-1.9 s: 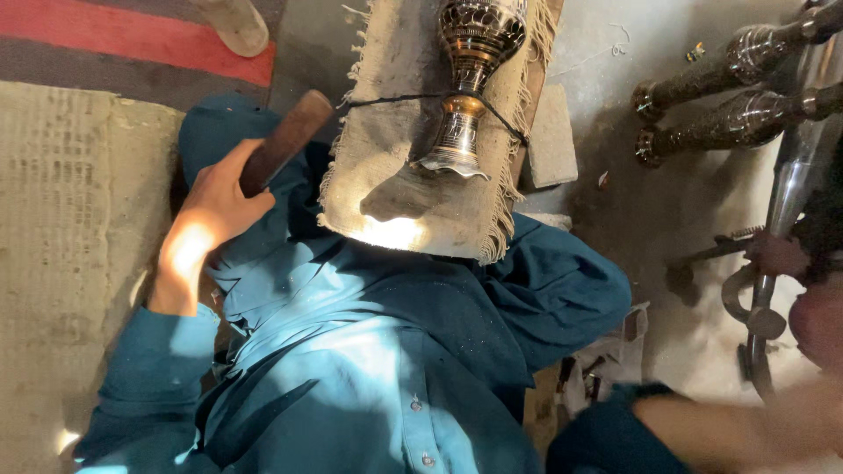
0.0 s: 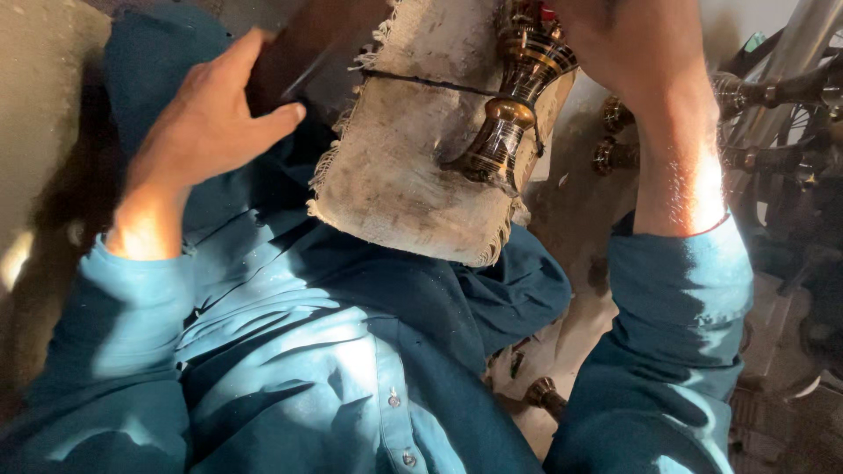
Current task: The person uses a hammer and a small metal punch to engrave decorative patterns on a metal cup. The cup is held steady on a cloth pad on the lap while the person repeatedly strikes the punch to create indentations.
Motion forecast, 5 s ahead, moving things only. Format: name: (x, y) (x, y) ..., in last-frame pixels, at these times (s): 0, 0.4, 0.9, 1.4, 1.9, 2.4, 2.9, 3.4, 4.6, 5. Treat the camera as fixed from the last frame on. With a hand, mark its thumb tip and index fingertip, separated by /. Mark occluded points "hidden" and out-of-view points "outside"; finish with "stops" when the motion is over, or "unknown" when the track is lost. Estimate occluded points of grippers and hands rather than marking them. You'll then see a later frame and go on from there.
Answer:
dark wooden hammer stick: (300, 50) (336, 32) (351, 16) (367, 1) outside outside outside outside outside outside
left hand: (294, 120)/(278, 51) (345, 72)/outside (345, 30)/(341, 1) (349, 28)/outside (363, 14)/outside (367, 11)/outside (374, 9)/outside (385, 5)/outside outside outside

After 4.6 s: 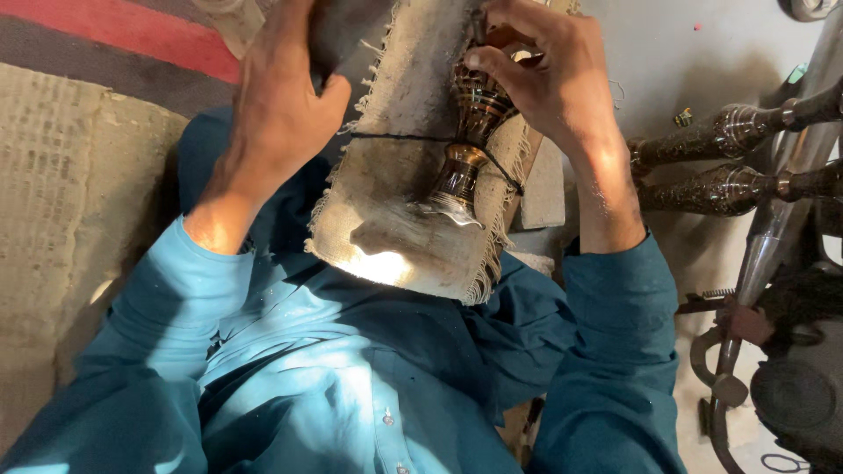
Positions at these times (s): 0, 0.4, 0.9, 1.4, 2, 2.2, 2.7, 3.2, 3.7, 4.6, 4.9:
dark wooden hammer stick: (342, 29) (359, 29) (354, 31) (387, 41) (407, 29) (388, 31) (402, 33) (400, 28) (403, 27) (435, 16) (425, 13)
small metal punch: (479, 26) (483, 28) (491, 30) (501, 37) (509, 37) (516, 41) (523, 43) (531, 44) (539, 49) (546, 50) (551, 55)
left hand: (334, 71)/outside (333, 73)/outside (340, 76)/outside (339, 69)/outside (354, 67)/outside (348, 65)/outside (359, 63)/outside (355, 56)/outside (361, 61)/(394, 12) (370, 41)/outside (376, 36)/(415, 8)
right hand: (473, 54)/(490, 12) (483, 58)/(496, 30) (489, 57)/(500, 20) (493, 61)/(505, 28) (503, 65)/(516, 50) (513, 62)/(522, 30) (512, 63)/(521, 29) (523, 63)/(527, 50) (534, 63)/(539, 54) (531, 66)/(538, 65) (535, 71)/(544, 55)

